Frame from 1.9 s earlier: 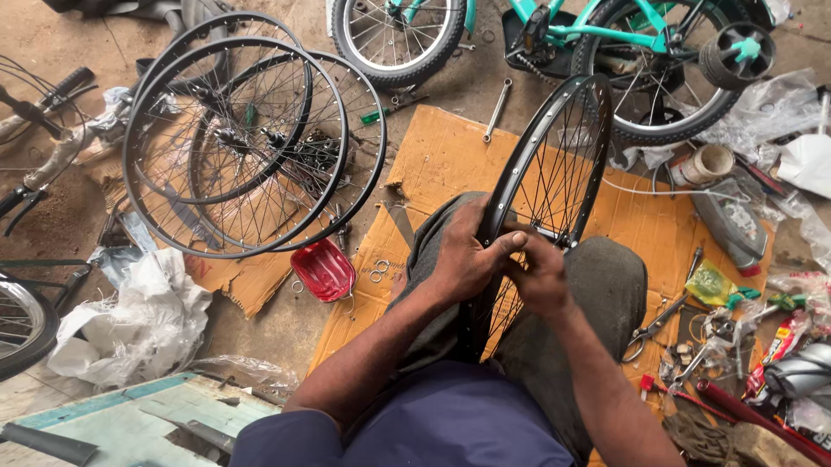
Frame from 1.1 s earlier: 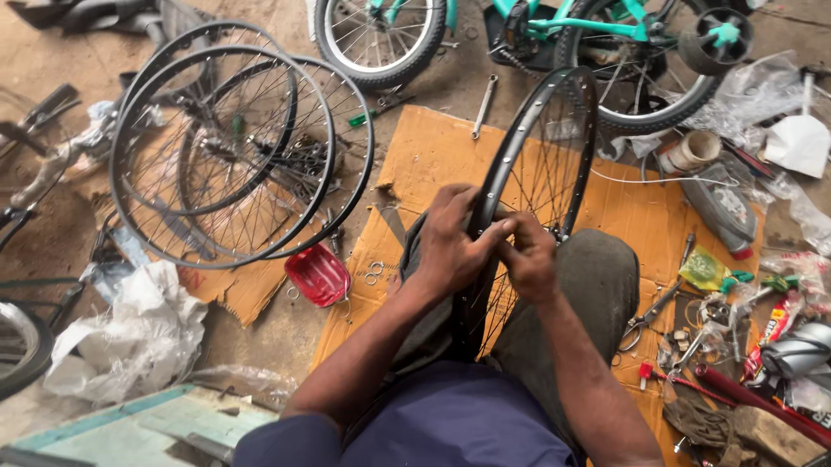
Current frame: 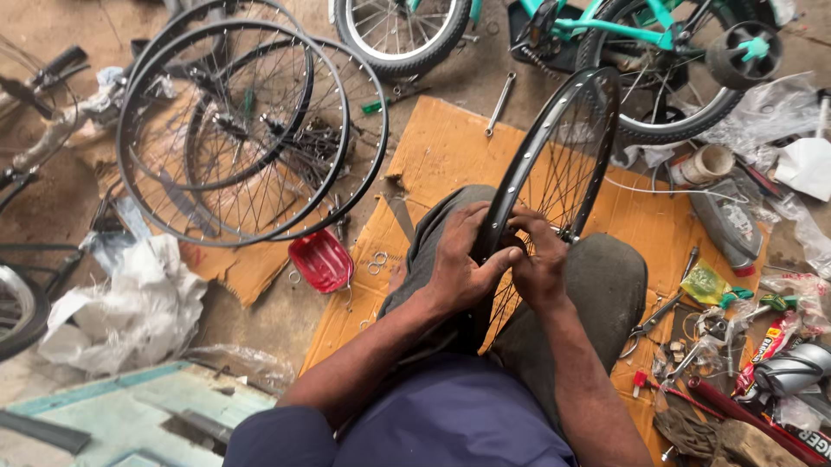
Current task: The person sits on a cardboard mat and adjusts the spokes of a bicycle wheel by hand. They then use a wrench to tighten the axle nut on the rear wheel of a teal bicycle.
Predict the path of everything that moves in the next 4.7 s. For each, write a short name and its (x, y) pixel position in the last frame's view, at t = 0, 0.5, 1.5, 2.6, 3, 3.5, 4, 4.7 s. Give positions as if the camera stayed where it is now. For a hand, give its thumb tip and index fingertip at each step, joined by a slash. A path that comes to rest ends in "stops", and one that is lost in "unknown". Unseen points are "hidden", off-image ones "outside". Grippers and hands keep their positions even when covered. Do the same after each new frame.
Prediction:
left hand: (516, 253)/(500, 209) (521, 229)/(503, 183) (524, 231)/(512, 198) (513, 261)/(497, 217) (520, 238)/(506, 199) (524, 238)/(512, 205) (524, 229)/(509, 200) (523, 236)/(507, 194)
right hand: (506, 240)/(513, 223) (498, 246)/(505, 225) (497, 236)/(510, 228) (515, 240)/(517, 224) (504, 234)/(492, 220) (500, 265)/(507, 248) (489, 240)/(491, 231) (513, 226)/(497, 205)

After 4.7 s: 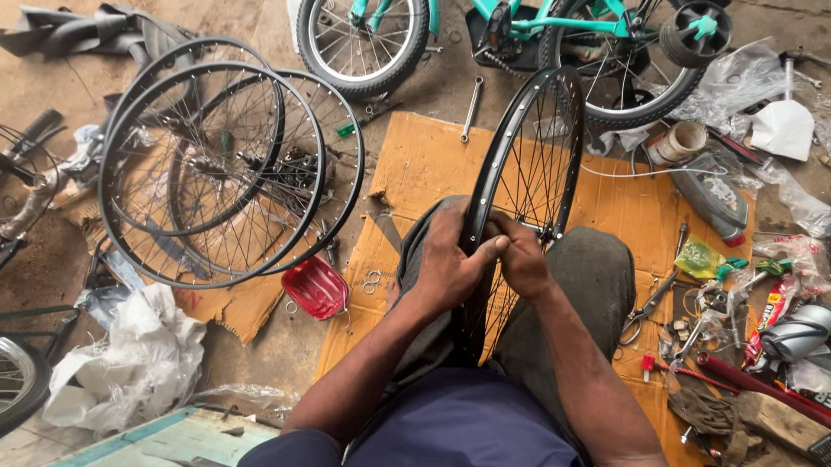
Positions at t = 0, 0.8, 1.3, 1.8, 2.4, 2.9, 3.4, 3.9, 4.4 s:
left hand: (500, 244)/(480, 205) (497, 238)/(483, 205) (497, 268)/(473, 225) (498, 228)/(482, 194) (498, 238)/(479, 205) (490, 271)/(473, 232) (497, 221)/(479, 190) (498, 220)/(481, 188) (498, 237)/(484, 205)
right hand: (492, 234)/(475, 215) (471, 231)/(478, 231) (497, 244)/(499, 229) (485, 257)/(485, 242) (475, 252)/(469, 229) (484, 246)/(487, 233) (481, 248)/(479, 232) (479, 253)/(477, 237) (471, 246)/(475, 250)

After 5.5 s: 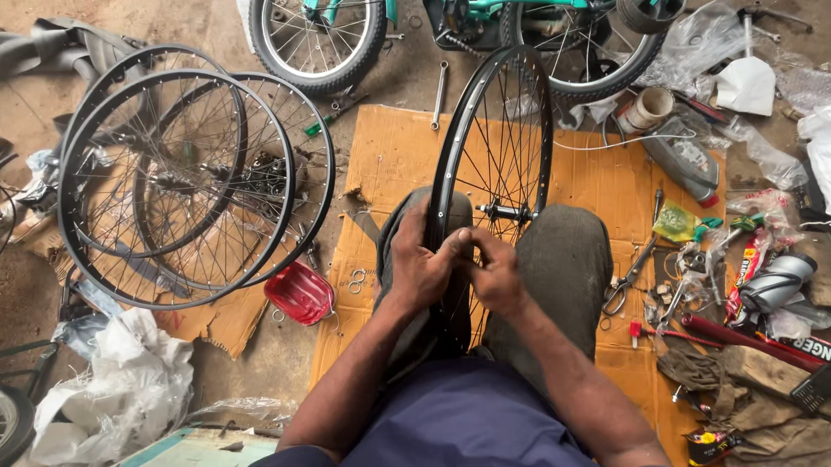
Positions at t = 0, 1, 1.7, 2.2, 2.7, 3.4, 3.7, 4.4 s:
small metal spoke key: hidden (479, 238) hidden hidden (479, 223) (452, 248) hidden hidden
left hand: (464, 231)/(439, 195) (471, 217)/(452, 187) (421, 232)/(432, 206) (416, 228)/(427, 209) (441, 203)/(447, 191) (437, 230)/(440, 206) (464, 221)/(439, 186) (466, 219)/(446, 192)
right hand: (451, 260)/(453, 239) (474, 249)/(476, 234) (461, 267)/(439, 234) (452, 239)/(460, 240) (472, 238)/(485, 230) (451, 263)/(451, 249) (440, 235)/(445, 228) (456, 249)/(461, 236)

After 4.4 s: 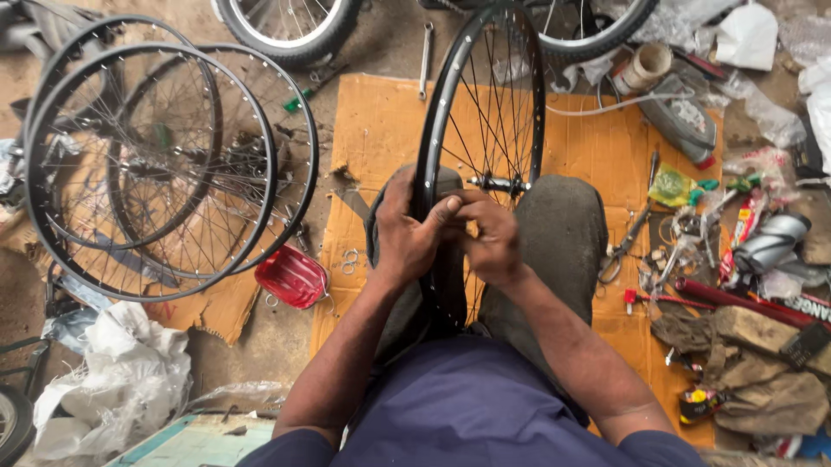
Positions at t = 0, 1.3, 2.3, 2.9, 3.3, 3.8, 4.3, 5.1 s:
left hand: (456, 199)/(433, 170) (459, 215)/(438, 176) (460, 211)/(442, 178) (461, 218)/(444, 184) (460, 222)/(435, 183) (460, 194)/(433, 157) (460, 202)/(436, 162) (464, 206)/(442, 166)
right hand: (447, 230)/(452, 217) (446, 230)/(441, 204) (443, 219)/(443, 186) (450, 229)/(465, 221) (465, 213)/(468, 197) (461, 215)/(451, 200) (451, 235)/(452, 217) (448, 232)/(442, 214)

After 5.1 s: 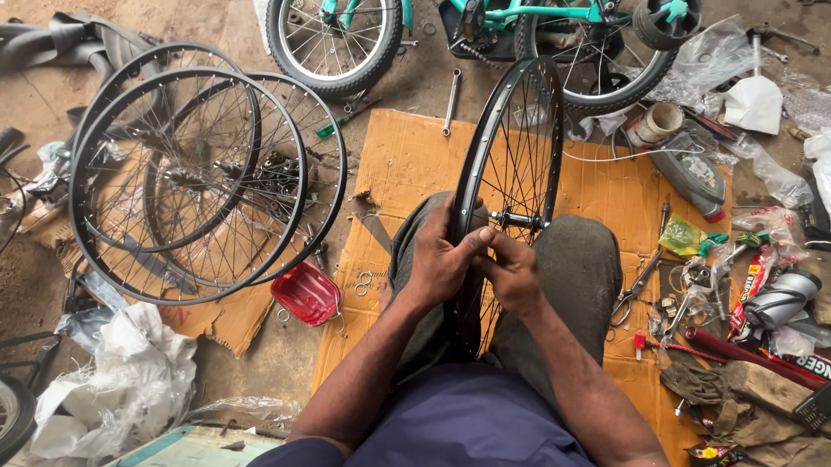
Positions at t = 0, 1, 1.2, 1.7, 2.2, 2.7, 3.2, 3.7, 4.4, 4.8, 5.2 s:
left hand: (490, 232)/(471, 195) (489, 251)/(465, 208) (485, 243)/(465, 203) (488, 217)/(466, 184) (490, 238)/(473, 205) (488, 253)/(467, 217) (492, 215)/(471, 186) (485, 214)/(465, 187) (489, 254)/(468, 215) (492, 223)/(464, 174) (490, 227)/(466, 184)
right hand: (471, 257)/(465, 240) (484, 246)/(489, 233) (479, 240)/(475, 223) (471, 243)/(468, 234) (458, 253)/(455, 242) (490, 232)/(495, 218) (469, 226)/(475, 222) (464, 220)/(477, 217) (471, 234)/(476, 218) (474, 223)/(457, 209) (468, 258)/(473, 237)

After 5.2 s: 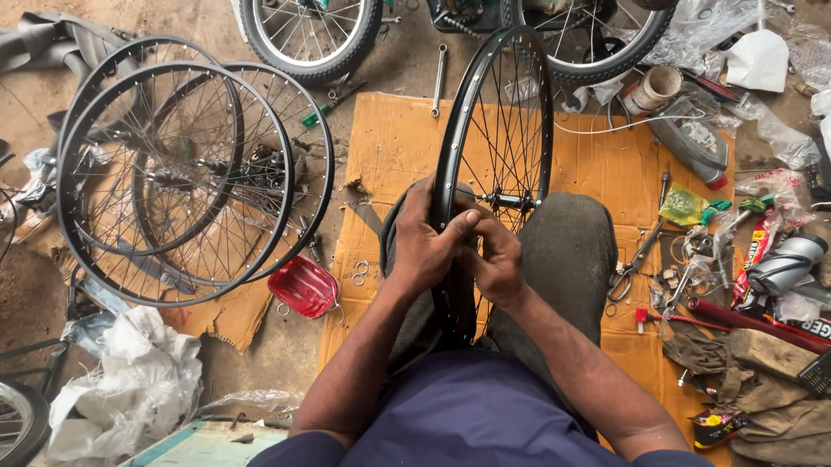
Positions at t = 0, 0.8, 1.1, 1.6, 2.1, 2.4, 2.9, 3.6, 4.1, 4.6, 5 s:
left hand: (473, 216)/(447, 172) (473, 227)/(441, 181) (476, 214)/(454, 178) (475, 223)/(458, 186) (479, 210)/(449, 167) (474, 210)/(456, 170) (473, 219)/(459, 190) (472, 210)/(444, 170) (464, 206)/(441, 176) (469, 243)/(442, 206) (468, 210)/(437, 168)
right hand: (454, 248)/(458, 226) (466, 231)/(457, 210) (449, 239)/(458, 226) (475, 229)/(481, 212) (456, 216)/(453, 236) (454, 245)/(445, 229) (474, 223)/(487, 214) (450, 237)/(456, 223) (440, 235)/(451, 225) (468, 242)/(477, 226) (455, 224)/(446, 228)

